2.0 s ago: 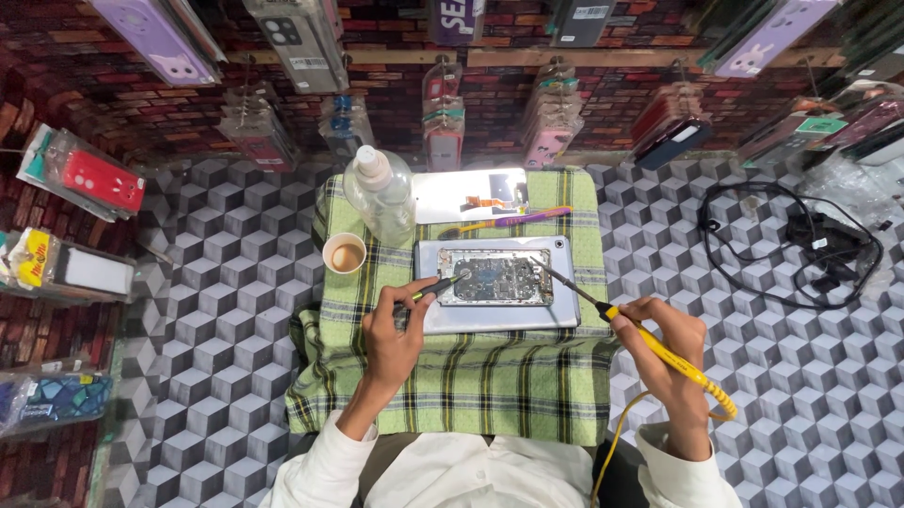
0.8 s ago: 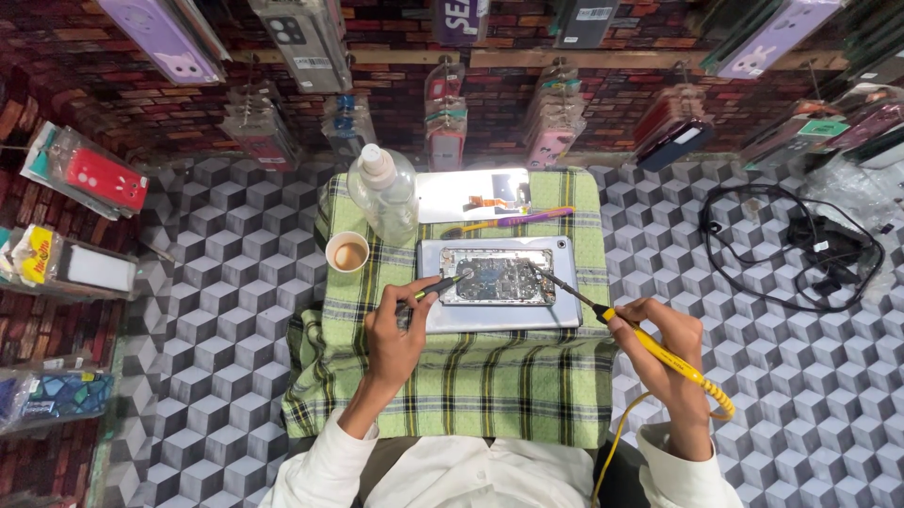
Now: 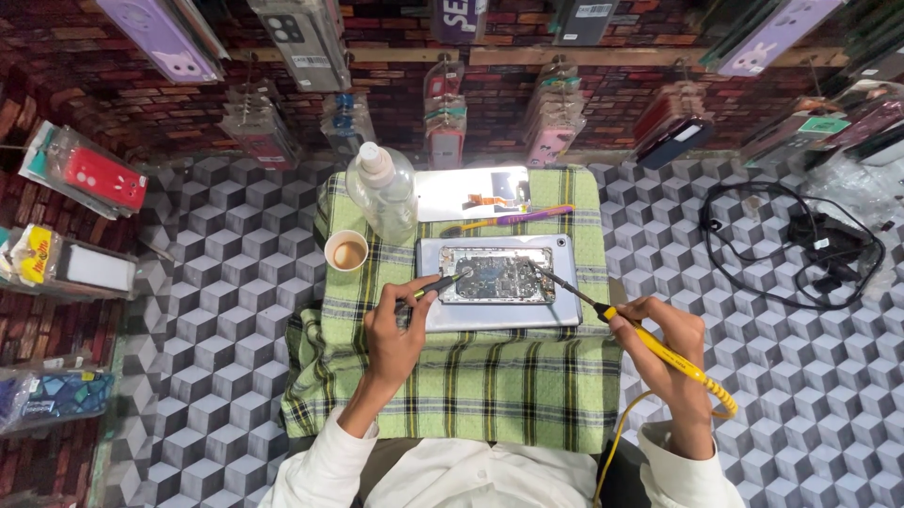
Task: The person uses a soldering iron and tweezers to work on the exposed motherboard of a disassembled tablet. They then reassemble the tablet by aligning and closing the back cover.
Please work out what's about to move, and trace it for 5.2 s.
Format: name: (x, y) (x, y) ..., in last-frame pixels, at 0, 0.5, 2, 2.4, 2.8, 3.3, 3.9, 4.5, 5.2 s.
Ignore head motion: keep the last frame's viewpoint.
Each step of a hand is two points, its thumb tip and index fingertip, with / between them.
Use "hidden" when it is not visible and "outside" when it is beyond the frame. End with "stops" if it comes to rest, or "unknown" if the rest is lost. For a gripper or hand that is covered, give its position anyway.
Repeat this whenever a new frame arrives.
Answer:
yellow soldering iron: (634, 330) (636, 332) (643, 339) (645, 339) (646, 339) (633, 336) (626, 335) (615, 330) (632, 322)
right hand: (618, 319)/(625, 312) (618, 322)/(626, 315) (625, 329)/(632, 324) (626, 329)/(634, 323) (627, 329)/(636, 325) (615, 326)/(623, 321) (607, 325)/(616, 321) (595, 320)/(601, 313) (616, 314)/(623, 305)

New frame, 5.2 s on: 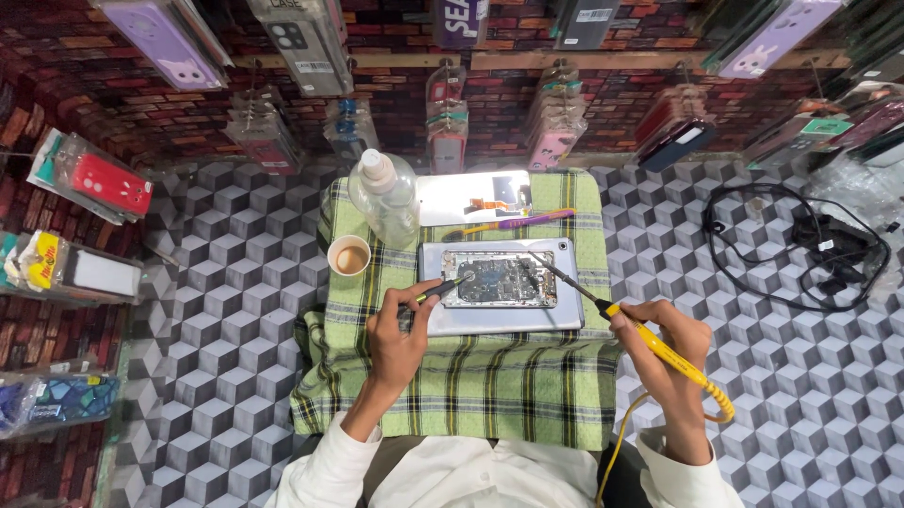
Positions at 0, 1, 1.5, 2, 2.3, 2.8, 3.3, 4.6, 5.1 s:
yellow soldering iron: (634, 326) (618, 332) stops
right hand: (618, 318)/(625, 309) (600, 323)/(607, 316) (594, 324)/(601, 317) (594, 324)/(603, 320) (594, 325)/(603, 321) (594, 328)/(603, 319) (594, 327)/(601, 317) (603, 317)/(605, 314) (601, 323)/(609, 318)

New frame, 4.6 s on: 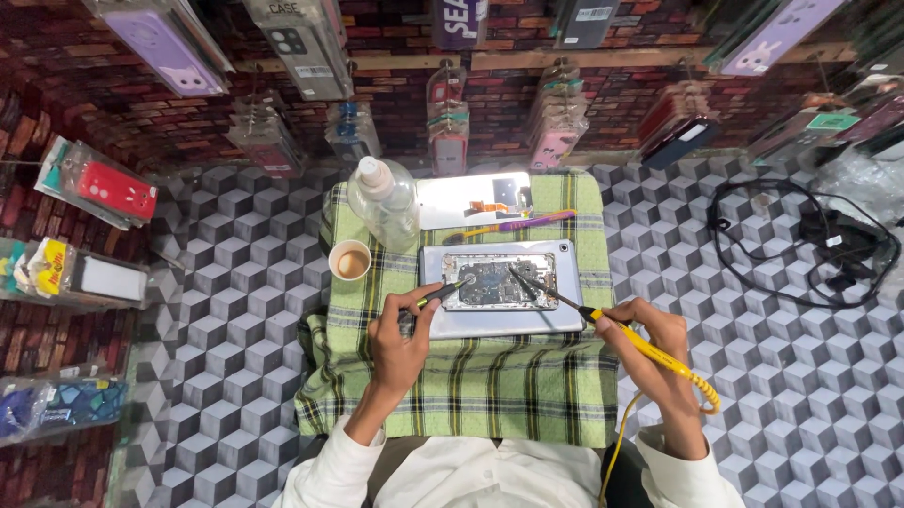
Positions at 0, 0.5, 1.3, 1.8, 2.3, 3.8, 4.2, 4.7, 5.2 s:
yellow soldering iron: (620, 330) (619, 336) (607, 339) (604, 338) (602, 328) (595, 327) (605, 319) (617, 318) (628, 322)
right hand: (602, 322)/(605, 318) (600, 328)/(609, 322) (585, 335)/(597, 328) (585, 334)/(594, 329) (588, 320)/(590, 312) (573, 333)/(587, 309) (591, 324)/(597, 305) (603, 316)/(608, 304) (610, 318)/(617, 307)

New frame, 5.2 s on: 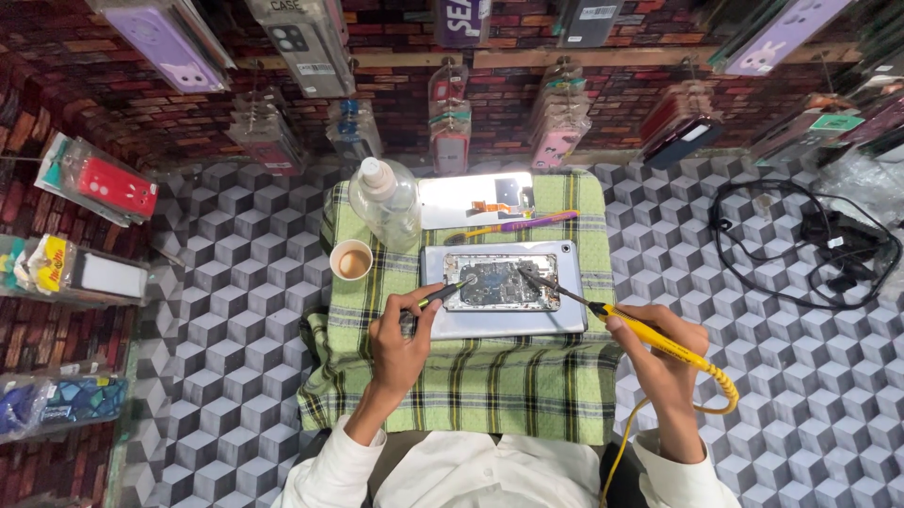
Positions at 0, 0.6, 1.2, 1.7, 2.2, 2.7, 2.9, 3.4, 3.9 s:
yellow soldering iron: (630, 323) (632, 339) stops
right hand: (613, 318)/(619, 308) (614, 328)/(623, 319) (619, 330)/(628, 321) (618, 330)/(627, 322) (620, 329)/(628, 327) stops

